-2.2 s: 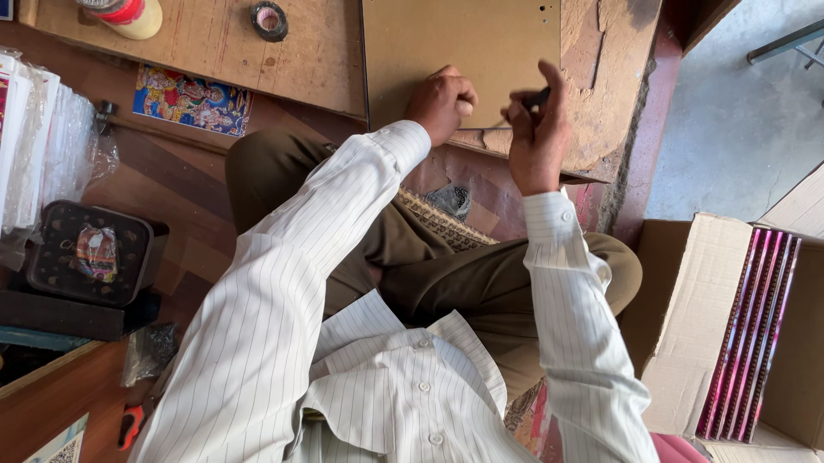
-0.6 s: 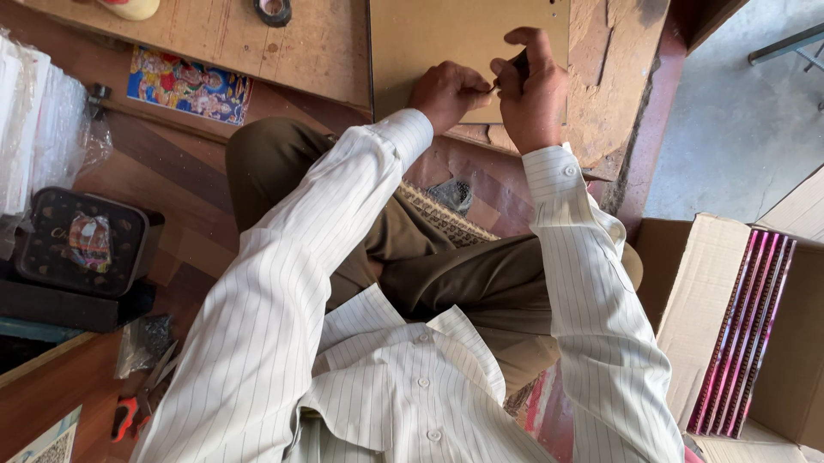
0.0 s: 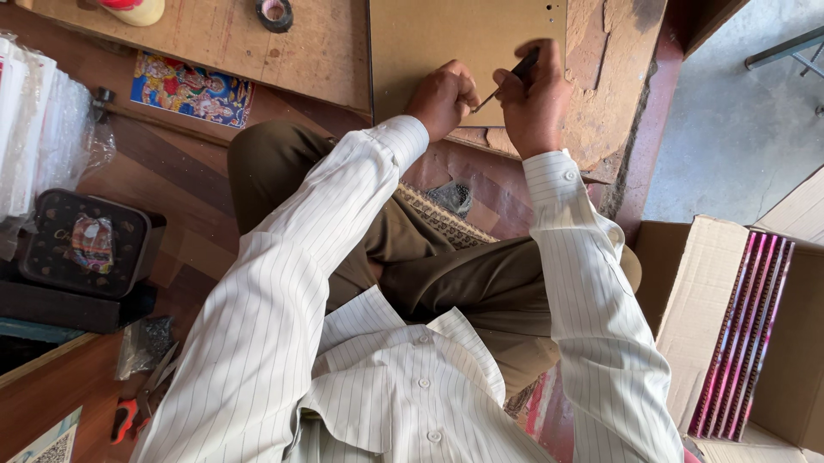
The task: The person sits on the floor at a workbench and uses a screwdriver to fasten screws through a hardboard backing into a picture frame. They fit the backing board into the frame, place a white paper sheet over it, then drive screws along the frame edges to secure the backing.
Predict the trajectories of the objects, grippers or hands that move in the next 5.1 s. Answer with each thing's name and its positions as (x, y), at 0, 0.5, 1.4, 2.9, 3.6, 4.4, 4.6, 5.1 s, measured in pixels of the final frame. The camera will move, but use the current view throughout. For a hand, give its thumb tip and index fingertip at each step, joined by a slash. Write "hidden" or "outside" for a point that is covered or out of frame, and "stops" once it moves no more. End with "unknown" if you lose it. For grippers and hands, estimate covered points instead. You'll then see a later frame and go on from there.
black-handled screwdriver: (512, 76) (517, 84) (511, 68) (516, 131) (511, 127) (486, 108) (487, 108) (499, 112)
left hand: (463, 101)/(473, 101) (462, 107)/(470, 109) (488, 102)/(485, 95) (454, 108)/(456, 104) (458, 99)/(457, 104) (460, 94)/(462, 91) (463, 95)/(464, 90) (465, 101)/(470, 99)
right hand: (505, 73)/(520, 53) (519, 79)/(536, 41) (492, 68)/(517, 31) (500, 134)/(504, 118) (495, 131)/(498, 118) (473, 110)/(483, 111) (475, 113)/(484, 112) (481, 122)/(483, 118)

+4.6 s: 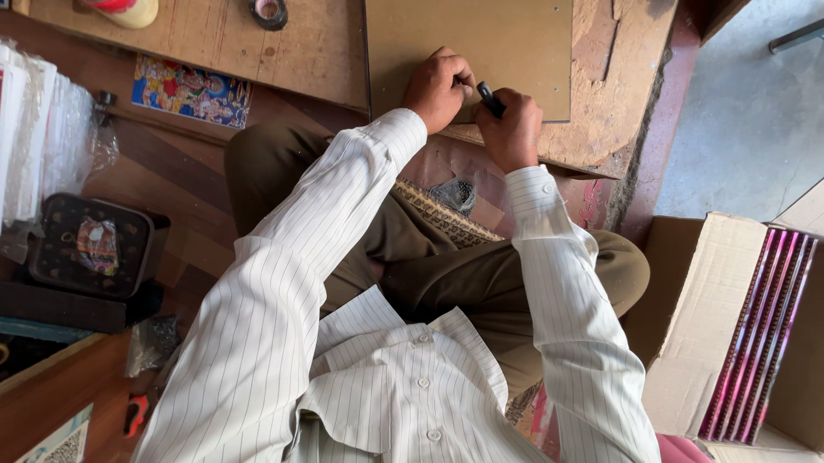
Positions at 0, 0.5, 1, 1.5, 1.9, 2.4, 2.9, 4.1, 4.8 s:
black-handled screwdriver: (492, 102) (504, 106) (509, 100) (509, 100) (505, 96) (510, 98) (508, 96) (530, 105) (518, 112)
left hand: (467, 88)/(468, 83) (469, 95)/(474, 93) (468, 94)/(476, 95) (476, 98)/(480, 102) (477, 96)/(479, 99) (475, 97)/(482, 99) (476, 91)/(480, 92) (476, 101)/(477, 101) (474, 96)/(478, 101)
right hand: (479, 107)/(489, 105) (486, 116)/(487, 112) (491, 108)/(491, 108) (494, 109)/(492, 108) (489, 107)/(488, 107) (496, 110)/(492, 109) (497, 109)/(493, 107) (522, 102)/(549, 88) (504, 108)/(522, 95)

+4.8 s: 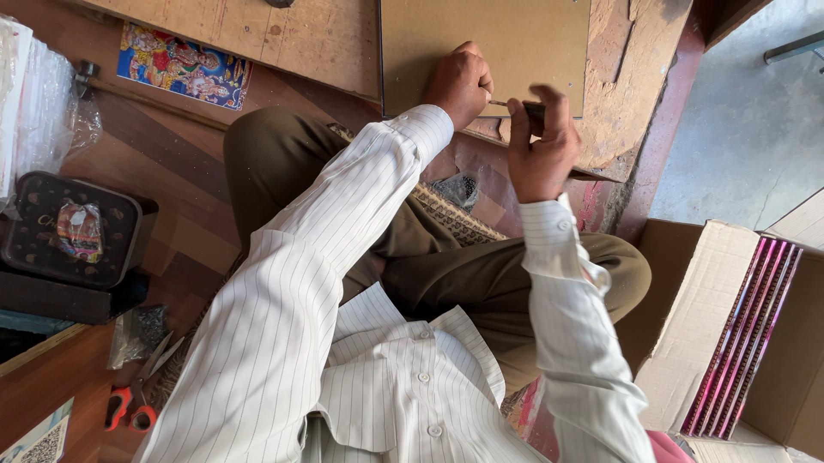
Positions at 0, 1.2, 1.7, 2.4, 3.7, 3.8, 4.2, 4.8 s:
black-handled screwdriver: (528, 109) (534, 115) (546, 111) (529, 113) (532, 107) (532, 100) (534, 100) (546, 86)
left hand: (480, 89)/(483, 94) (496, 111)/(512, 112) (507, 105)/(503, 114) (509, 111)/(507, 115) (525, 107)/(520, 106) (525, 112)/(517, 109) (523, 103)/(517, 103) (519, 104)/(514, 100)
right hand: (513, 104)/(533, 92) (536, 121)/(539, 114) (539, 106)/(543, 93) (538, 124)/(536, 117) (538, 111)/(551, 113) (530, 98)/(546, 105) (533, 99)/(552, 100) (535, 82)/(541, 61)

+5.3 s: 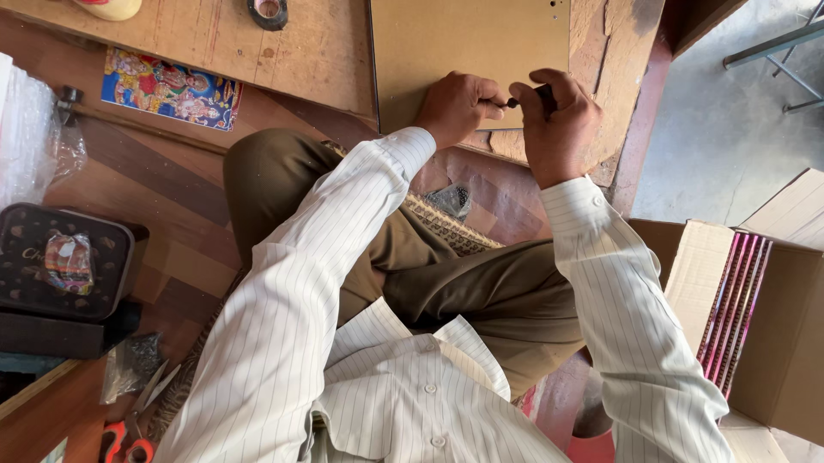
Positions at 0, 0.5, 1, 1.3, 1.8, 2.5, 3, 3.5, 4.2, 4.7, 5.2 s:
right hand: (521, 82)/(534, 75) (513, 83)/(524, 80) (524, 84)/(532, 79) (521, 83)/(533, 56) (528, 91)/(526, 65) (522, 100)/(522, 79) (512, 96)/(526, 94) (522, 100)/(523, 83) (512, 98)/(529, 98) (508, 92)/(523, 85) (519, 104)/(518, 89)

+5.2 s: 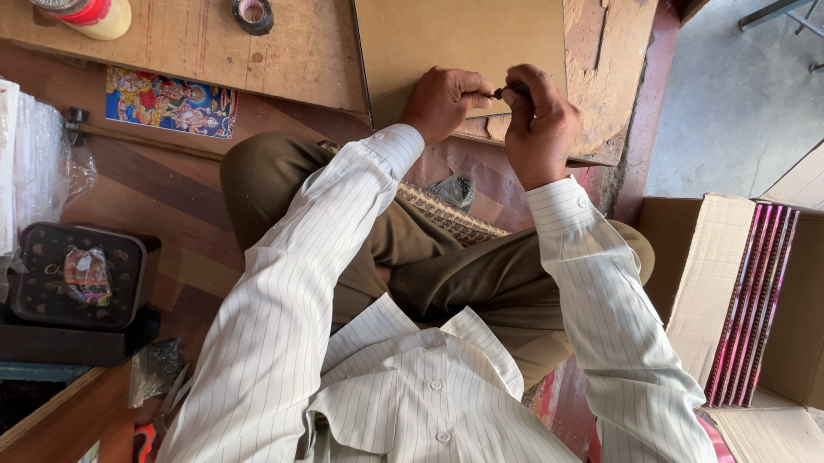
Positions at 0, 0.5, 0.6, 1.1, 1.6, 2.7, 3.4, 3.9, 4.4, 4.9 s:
black-handled screwdriver: (510, 90) (510, 88) (510, 87) (517, 84) (567, 119) (579, 108) hidden hidden hidden hidden
magenta picture frame with deity print: (462, 40) (462, 40) (462, 40) (462, 40) (462, 40) outside (522, 171) (505, 112) (506, 117) (813, 141)
left hand: (490, 101)/(492, 93) (487, 101)/(491, 91) (488, 99)/(492, 90) (486, 85)/(491, 75) (455, 103)/(475, 83) outside (317, 70)/(330, 75) (322, 100)/(361, 81) (330, 93)/(374, 77) (428, 116)/(432, 108)
right hand: (516, 88)/(513, 72) (503, 84)/(512, 78) (504, 83)/(515, 78) (507, 82)/(521, 79) (590, 96)/(592, 91) (570, 66)/(568, 60) (659, 65)/(679, 57) (604, 123)/(585, 118) (625, 109)/(600, 111) outside

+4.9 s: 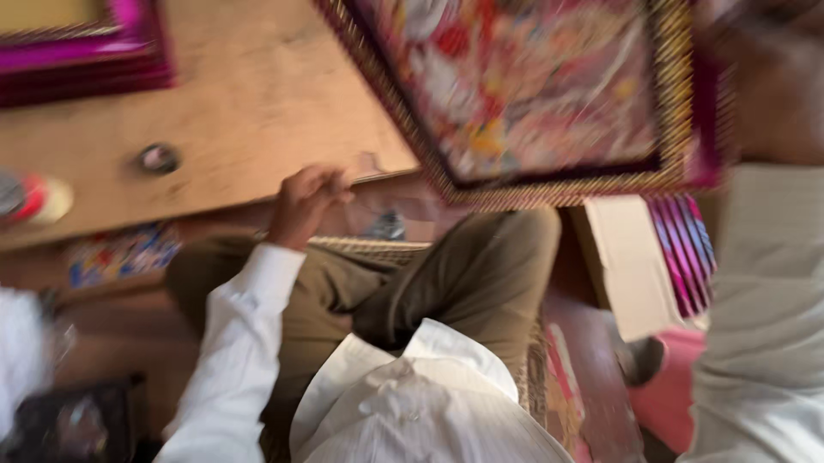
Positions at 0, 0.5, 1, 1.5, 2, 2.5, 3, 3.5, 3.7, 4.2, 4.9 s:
black-handled screwdriver: hidden hidden hidden hidden hidden hidden hidden (431, 185) (432, 194) (419, 174) (440, 151)
magenta picture frame with deity print: (528, 77) outside (810, 191) (728, 201) (687, 200) (677, 214) hidden hidden hidden hidden hidden
empty magenta picture frame: (64, 23) (64, 23) (64, 23) (64, 23) (64, 23) (64, 23) (64, 23) outside outside outside (331, 125)
left hand: (336, 180)/(342, 173) (328, 241)/(318, 236) (315, 248)/(306, 236) (313, 250)/(305, 237) (317, 251)/(309, 239) (322, 252)/(321, 235) (243, 127)/(232, 126) (127, 81)/(113, 35) (154, 103)/(147, 76) outside (276, 171)/(276, 165)
right hand: (701, 19)/(685, 28) outside outside (787, 187)/(797, 185) (692, 216)/(705, 210) (693, 210)/(699, 234) (617, 112)/(627, 106) (403, 178)/(407, 166) (404, 187)/(406, 179) (391, 172)/(393, 164) (433, 146)/(431, 132)

